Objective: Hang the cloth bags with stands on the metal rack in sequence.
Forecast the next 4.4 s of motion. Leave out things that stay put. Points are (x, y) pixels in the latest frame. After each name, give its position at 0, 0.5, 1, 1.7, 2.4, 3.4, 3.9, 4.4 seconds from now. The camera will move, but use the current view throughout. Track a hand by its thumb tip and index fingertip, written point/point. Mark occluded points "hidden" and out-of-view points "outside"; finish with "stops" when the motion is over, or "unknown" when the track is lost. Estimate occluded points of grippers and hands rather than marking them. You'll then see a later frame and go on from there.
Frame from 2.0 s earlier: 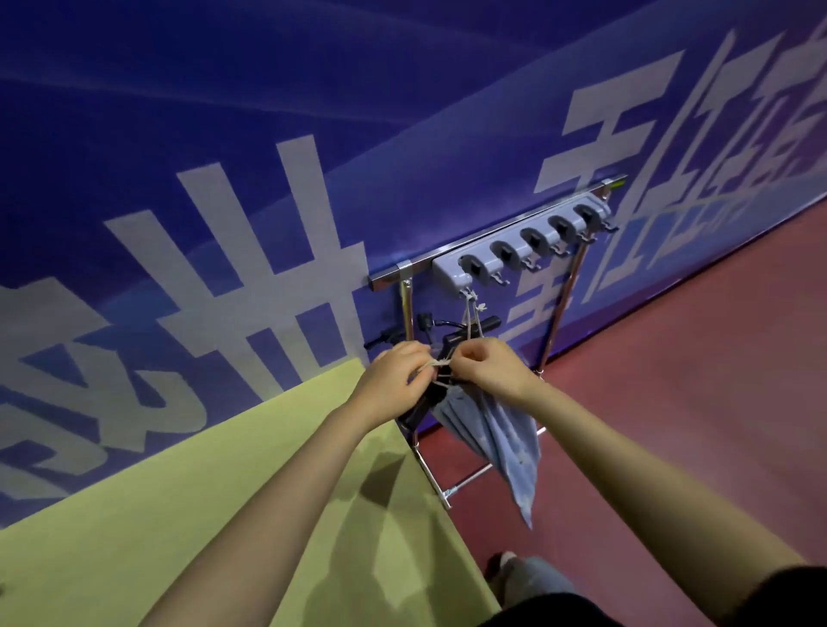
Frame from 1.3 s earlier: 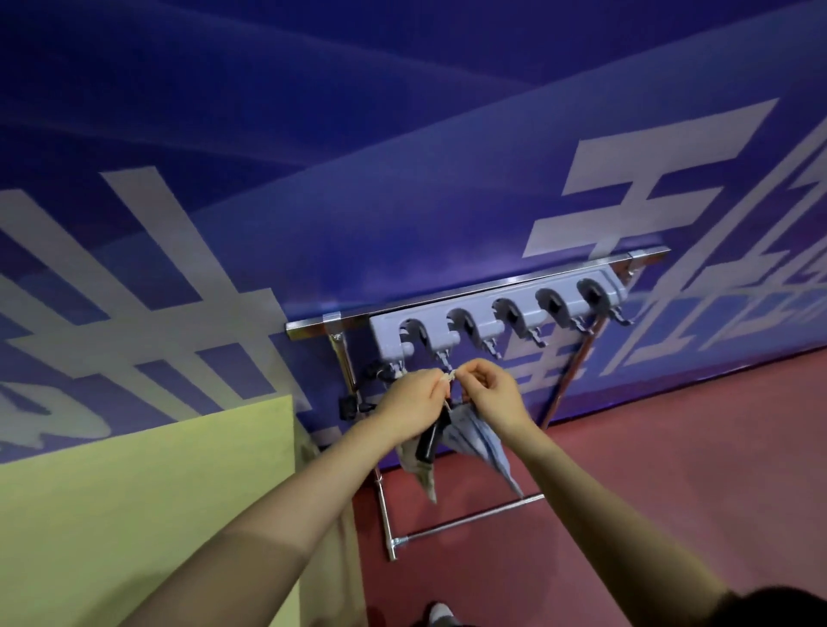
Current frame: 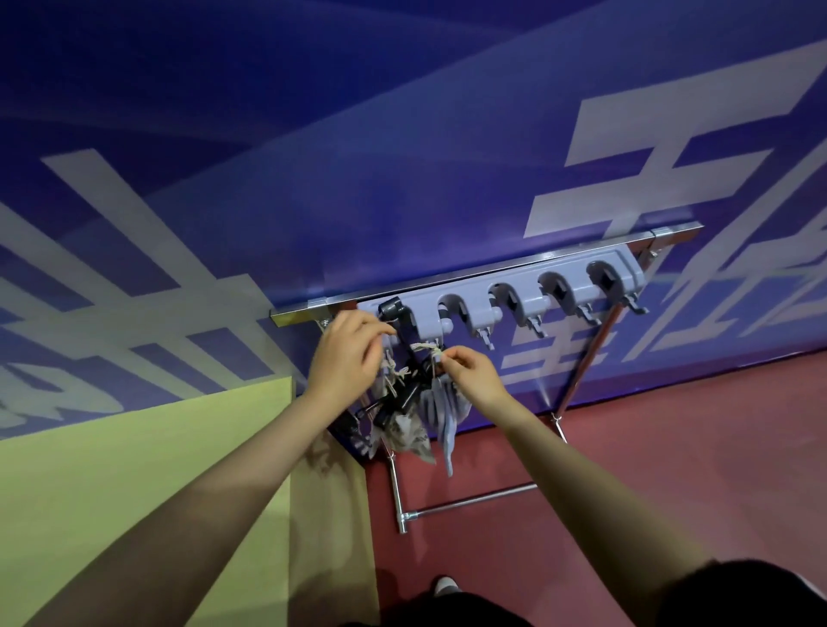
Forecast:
left hand: (376, 335)/(389, 332) (375, 399)/(336, 351) (335, 397)/(329, 383) outside outside outside outside outside
right hand: (440, 357)/(438, 367) (440, 358)/(435, 369) (419, 419)/(412, 439) outside outside outside outside outside

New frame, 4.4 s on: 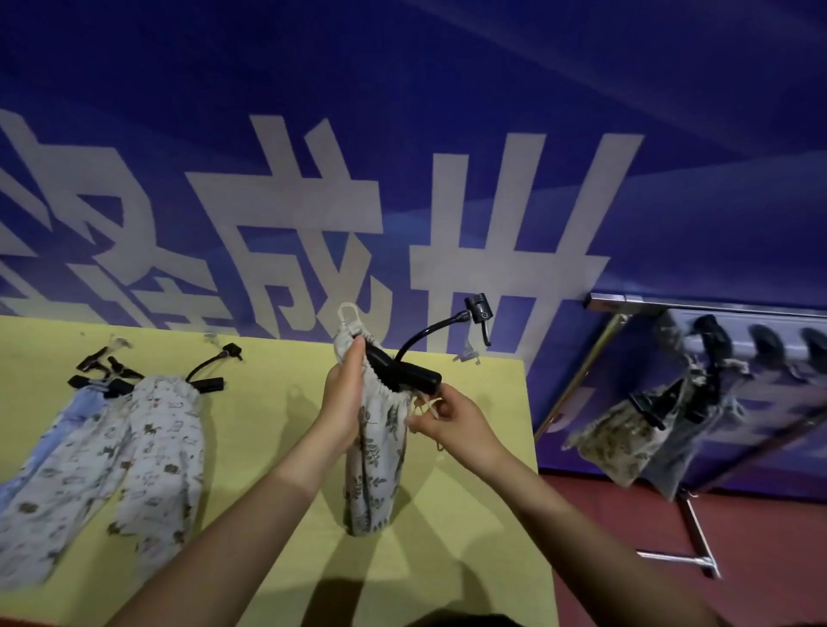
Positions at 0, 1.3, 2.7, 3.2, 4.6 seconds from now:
white leaf-print cloth bag with black stand: (376, 433) (395, 472) (391, 482) (373, 464) outside
left hand: (365, 339)/(384, 356) (399, 351)/(422, 369) (410, 372)/(427, 363) (408, 353)/(422, 355) outside
right hand: (405, 419)/(412, 402) (462, 386)/(468, 395) (421, 343)/(420, 355) (420, 305)/(416, 321) outside

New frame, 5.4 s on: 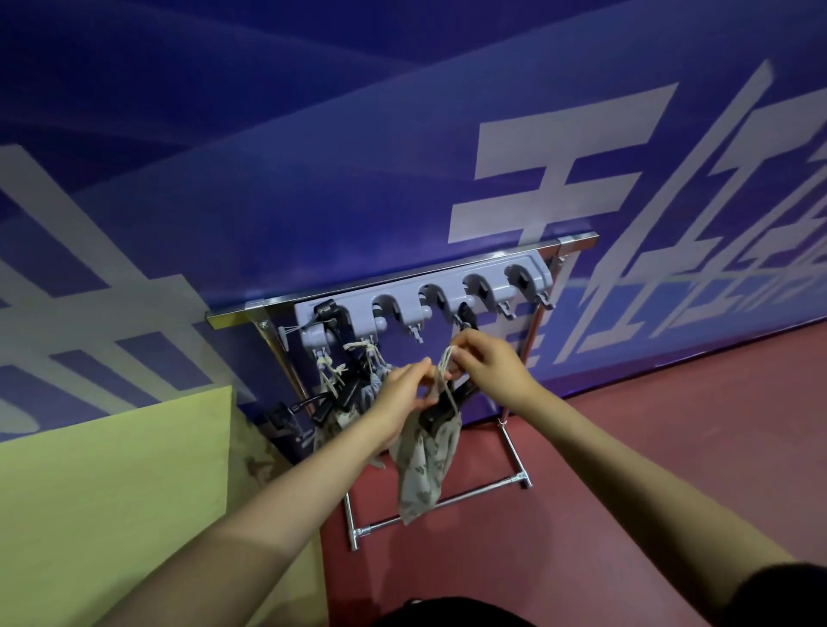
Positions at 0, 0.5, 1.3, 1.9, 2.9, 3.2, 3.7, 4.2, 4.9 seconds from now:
white leaf-print cloth bag with black stand: (428, 450) (449, 403) (415, 421) (412, 415) (416, 407) stops
left hand: (428, 361)/(446, 377) (413, 361)/(427, 354) (404, 349)/(406, 358) (398, 347)/(402, 358) (384, 361)/(401, 367) (340, 398)/(356, 405) (171, 481)/(198, 481) outside outside
right hand: (453, 349)/(452, 359) (466, 348)/(456, 346) (427, 336)/(421, 336) (424, 333)/(420, 335) (425, 341)/(422, 344) (441, 352)/(441, 366) (258, 459)/(247, 483) outside outside

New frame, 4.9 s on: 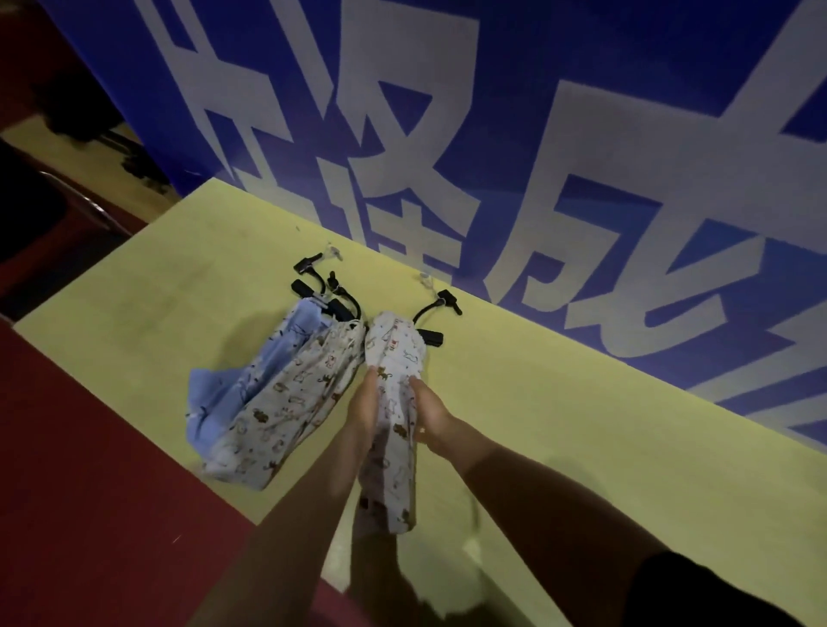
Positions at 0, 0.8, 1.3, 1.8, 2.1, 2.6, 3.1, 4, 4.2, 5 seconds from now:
white animal-print cloth bag with black stand: (393, 407) (494, 384) (572, 437) (564, 489) (556, 502) (595, 521) (721, 558) outside outside outside
left hand: (381, 371)/(396, 387) (493, 335)/(491, 345) (605, 371)/(608, 357) (625, 399)/(593, 386) (550, 394)/(551, 398) (585, 361)/(567, 392) (721, 376)/(782, 370) outside outside outside
right hand: (408, 381)/(395, 392) (515, 357)/(486, 349) (625, 389)/(624, 377) (648, 433)/(637, 441) (644, 433)/(616, 474) (771, 410)/(734, 468) outside outside outside outside

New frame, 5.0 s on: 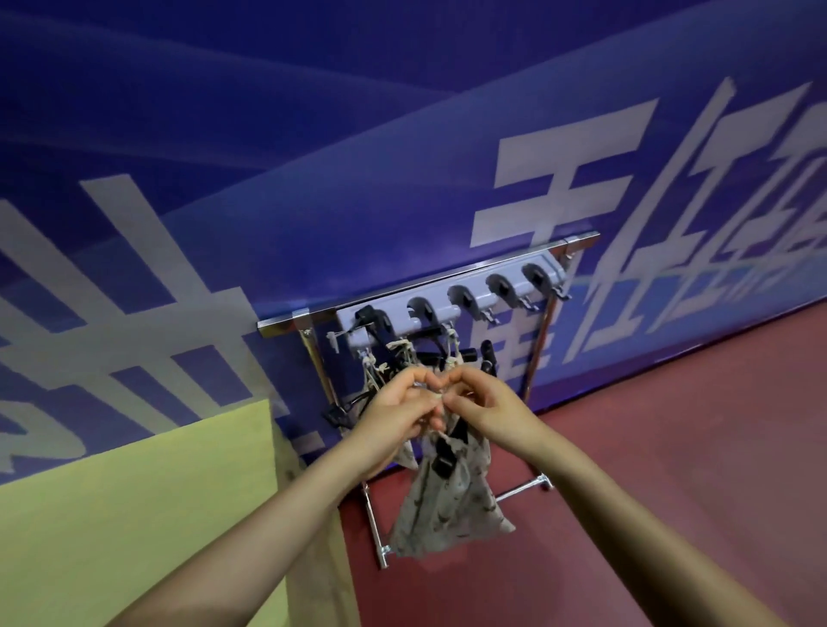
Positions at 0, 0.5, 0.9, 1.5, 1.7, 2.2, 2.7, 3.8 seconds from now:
white animal-print cloth bag with black stand: (450, 489) (460, 455) (484, 462) (528, 392) (512, 360) (513, 328) (525, 331) (496, 336)
left hand: (436, 402)/(442, 394) (428, 374)/(452, 361) (438, 383)/(455, 364) (510, 360)/(505, 374) (505, 329)/(498, 344) (515, 290)/(506, 304) (513, 306)/(499, 323) (484, 334)/(488, 331)
right hand: (439, 396)/(433, 387) (438, 414)/(435, 401) (450, 371)/(448, 392) (517, 355)/(536, 368) (516, 329)/(530, 346) (520, 293)/(527, 309) (519, 296)/(532, 309) (498, 321)/(505, 332)

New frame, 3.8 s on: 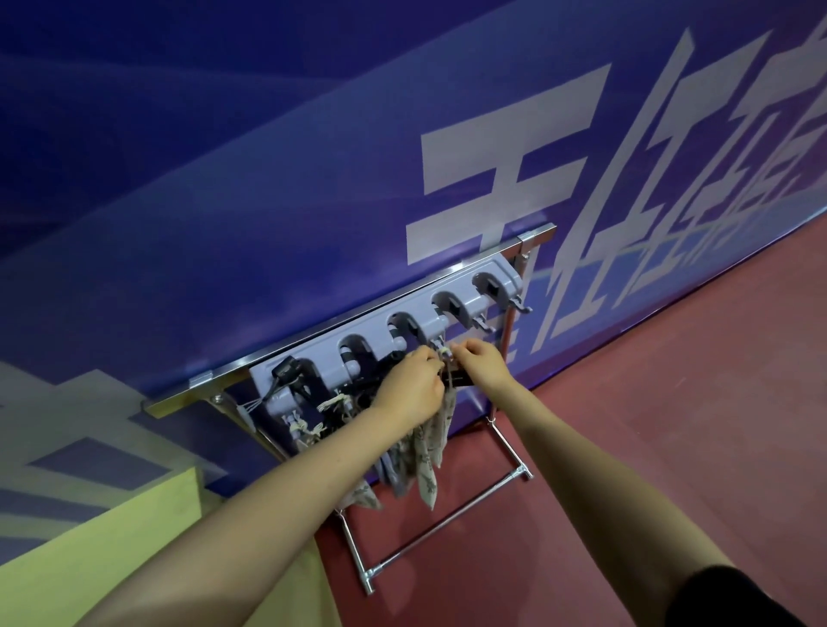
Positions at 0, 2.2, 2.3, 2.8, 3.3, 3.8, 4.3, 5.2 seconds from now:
off-white patterned cloth bag with black stand: hidden outside outside outside outside outside outside (207, 621)
left hand: (436, 371)/(440, 363) outside outside outside outside outside outside (145, 494)/(220, 450)
right hand: (453, 346)/(461, 362) outside outside outside outside outside outside (208, 538)/(209, 497)

